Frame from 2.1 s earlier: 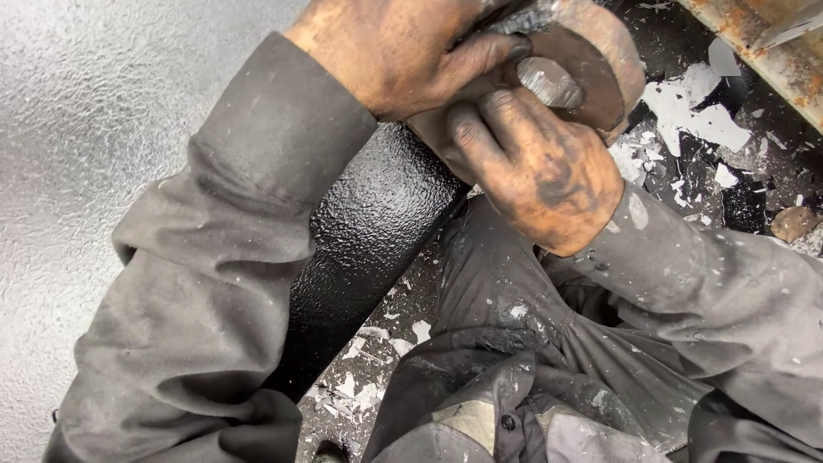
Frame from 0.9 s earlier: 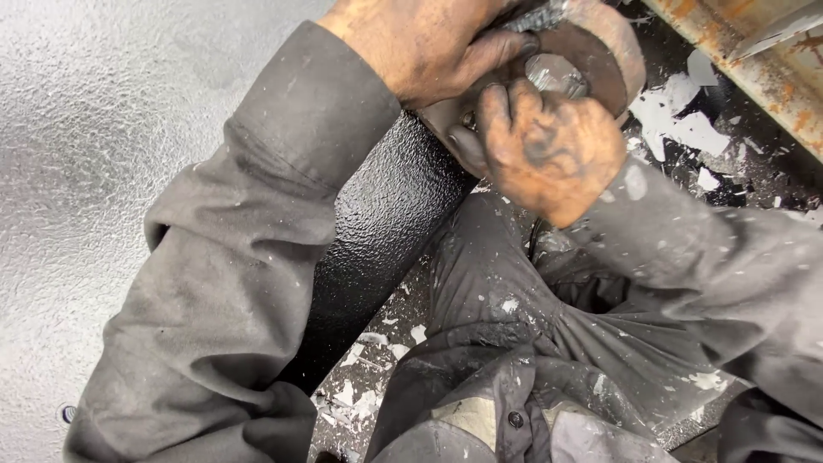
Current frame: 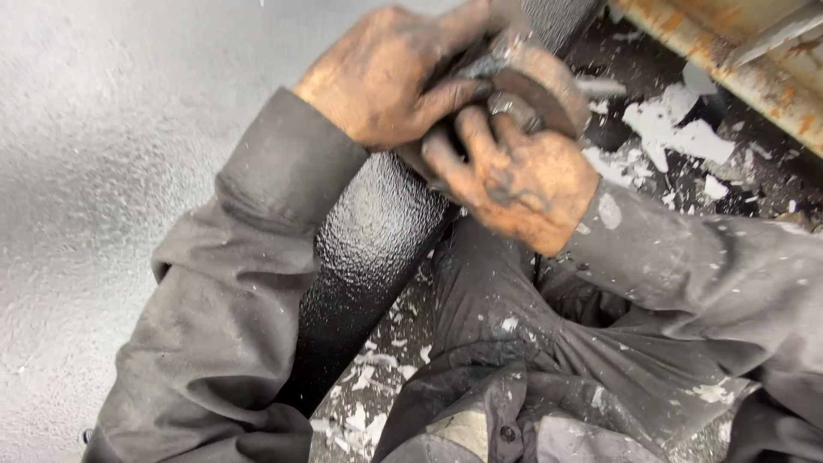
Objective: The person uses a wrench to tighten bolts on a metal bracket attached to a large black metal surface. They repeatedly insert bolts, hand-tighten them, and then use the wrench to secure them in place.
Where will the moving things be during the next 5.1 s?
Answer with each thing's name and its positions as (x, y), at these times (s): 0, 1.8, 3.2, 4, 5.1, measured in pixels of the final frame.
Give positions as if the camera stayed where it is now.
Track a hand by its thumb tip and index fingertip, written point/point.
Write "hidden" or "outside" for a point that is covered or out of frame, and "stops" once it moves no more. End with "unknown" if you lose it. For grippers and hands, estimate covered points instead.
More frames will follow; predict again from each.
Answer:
rusty metal lifting bracket: (517, 87) (527, 70) stops
silver combination wrench: hidden hidden (551, 183) (443, 248) (424, 246)
left hand: (468, 81)/(495, 15) (489, 147)/(483, 114) (505, 100)/(487, 106) (501, 127)/(463, 114) (502, 110)/(470, 129)
right hand: (473, 151)/(427, 137) outside/(780, 65) (580, 207)/(580, 209) (438, 280)/(419, 286) (425, 288)/(411, 295)

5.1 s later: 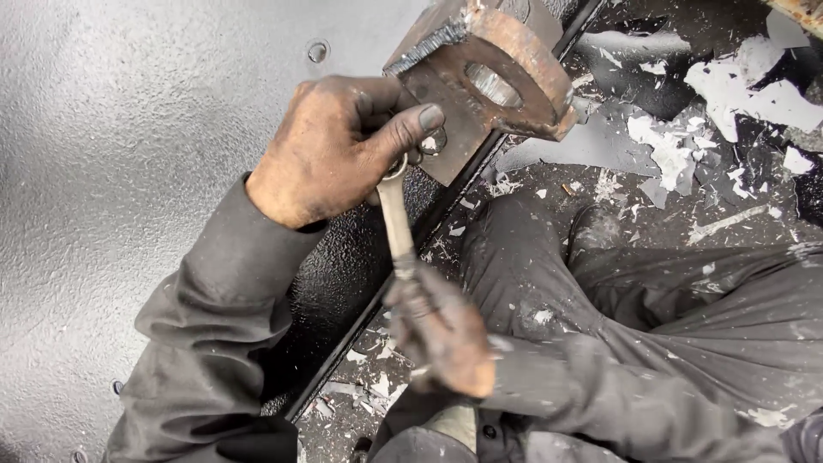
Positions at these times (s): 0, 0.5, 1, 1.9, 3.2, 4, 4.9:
silver combination wrench: (403, 255) (523, 180) (466, 225) (429, 250) (595, 174) (502, 244) (508, 252)
paint-flecked hex bolt: (432, 141) (428, 159) (418, 160) (402, 149) (288, 107) (300, 106) (379, 132)
left hand: (436, 126)/(415, 144) (422, 150)/(405, 151) (405, 143)/(395, 143) (412, 180)/(375, 94) (316, 112)/(294, 90) (317, 119)/(309, 95) (387, 155)/(383, 116)
right hand: (405, 294)/(394, 302) (545, 184)/(563, 210) (476, 239)/(474, 268) (434, 266)/(417, 297) (533, 220)/(548, 185) (490, 264)/(474, 245) (502, 284)/(488, 275)

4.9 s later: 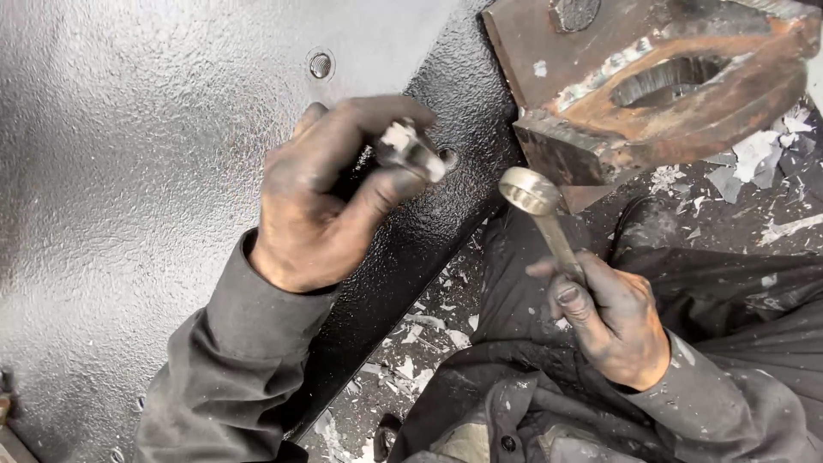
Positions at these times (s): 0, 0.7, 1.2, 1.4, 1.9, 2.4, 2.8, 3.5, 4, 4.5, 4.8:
silver combination wrench: (562, 251) (578, 213) (684, 248) (536, 227) (561, 213) (580, 224) (591, 214) (638, 219) (655, 213) (692, 205) (648, 206)
paint-flecked hex bolt: (411, 149) (474, 134) (469, 125) (461, 134) (454, 124) (455, 129) (434, 130) (434, 130) (434, 130) (434, 146) (420, 139)
left hand: (421, 168)/(414, 118) (452, 105)/(461, 88) (445, 113)/(466, 98) (442, 105)/(455, 94) (441, 100)/(447, 90) (428, 101)/(449, 90) (478, 167)/(443, 72) (416, 147)/(451, 122) (478, 172)/(440, 90) (440, 155)/(451, 110) (426, 163)/(438, 98)
right hand: (556, 290)/(537, 275) (565, 252)/(541, 237) (591, 271)/(592, 267) (552, 242)/(546, 244) (568, 235)/(554, 233) (573, 236)/(563, 229) (572, 244)/(552, 236) (612, 247)/(587, 242) (624, 245)/(593, 240) (657, 235)/(619, 231) (626, 245)/(595, 234)

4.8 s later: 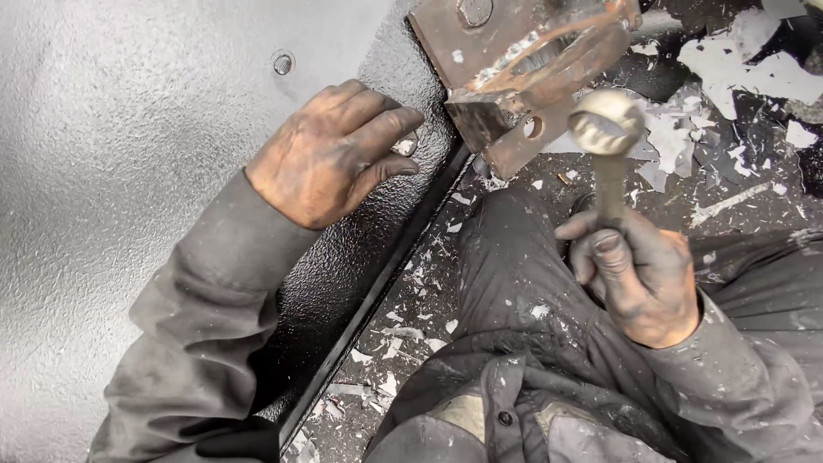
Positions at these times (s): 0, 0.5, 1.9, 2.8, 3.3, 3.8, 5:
silver combination wrench: (610, 199) (521, 192) (420, 265) (474, 230) (510, 224) (406, 214) (286, 241)
paint-flecked hex bolt: (405, 143) (440, 136) (411, 160) (377, 155) (388, 201) (436, 242) (400, 215)
left hand: (412, 165)/(421, 107) (420, 114)/(424, 114) (427, 135)/(415, 135) (377, 146)/(377, 131) (423, 243)/(421, 221) (456, 293)/(413, 297) (312, 129)/(322, 130)
right hand: (594, 235)/(567, 229) (537, 205)/(528, 227) (420, 268)/(395, 284) (493, 250)/(480, 253) (532, 253)/(514, 249) (493, 283)/(505, 239) (431, 206)/(412, 193)

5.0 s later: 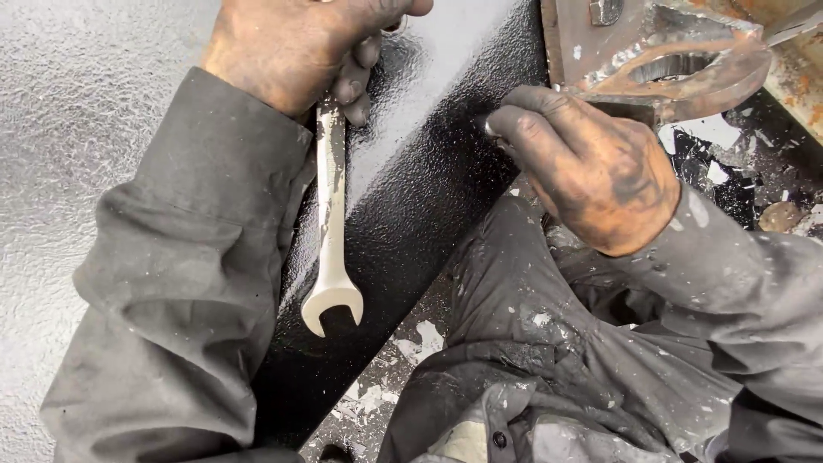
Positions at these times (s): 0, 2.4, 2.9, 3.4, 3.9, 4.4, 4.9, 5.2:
silver combination wrench: (331, 154) (337, 111) (348, 114) (351, 119) (351, 131) (378, 147) (366, 149) (360, 152)
paint-flecked hex bolt: (491, 126) (504, 93) (516, 100) (521, 108) (527, 119) (527, 119) (507, 119) (816, 111)
left hand: outside/(405, 11) outside outside outside outside (472, 10)/(471, 40) outside/(449, 29) (453, 24)/(447, 46)
right hand: (512, 131)/(499, 108) (492, 111)/(548, 73) (534, 103)/(559, 99) (526, 100)/(533, 77) (533, 160)/(562, 75) (476, 149)/(573, 98) (544, 116)/(506, 119) (793, 126)/(808, 98)

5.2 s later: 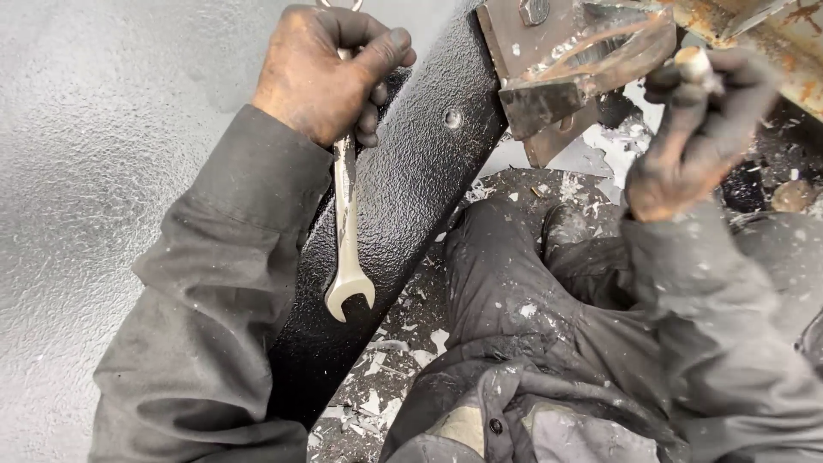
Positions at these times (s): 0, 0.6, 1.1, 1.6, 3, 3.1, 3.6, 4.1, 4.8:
rusty metal lifting bracket: (572, 62) (491, 89) (474, 109) (431, 132) (417, 124) (411, 130) (383, 147) (385, 157) (393, 155)
silver combination wrench: (343, 157) (357, 173) (364, 188) (360, 219) (384, 211) (384, 214) (373, 210) (374, 223) (375, 218)
paint-flecked hex bolt: (696, 68) (489, 212) (448, 243) (432, 194) (423, 194) (409, 197) (402, 197) (396, 197) (385, 207)
left hand: (403, 46)/(402, 64) (442, 133)/(419, 58) (433, 127)/(407, 56) (406, 144)/(396, 92) (395, 149)/(380, 104) (394, 152)/(377, 108) (375, 142)/(363, 112) (378, 142)/(361, 129) (378, 144)/(362, 127)
right hand: (691, 85)/(702, 62) (488, 230)/(492, 207) (437, 272)/(449, 236) (440, 205)/(447, 175) (440, 203)/(437, 184) (424, 207)/(425, 185) (410, 200)/(388, 182) (402, 211)/(416, 160) (420, 196)/(394, 178)

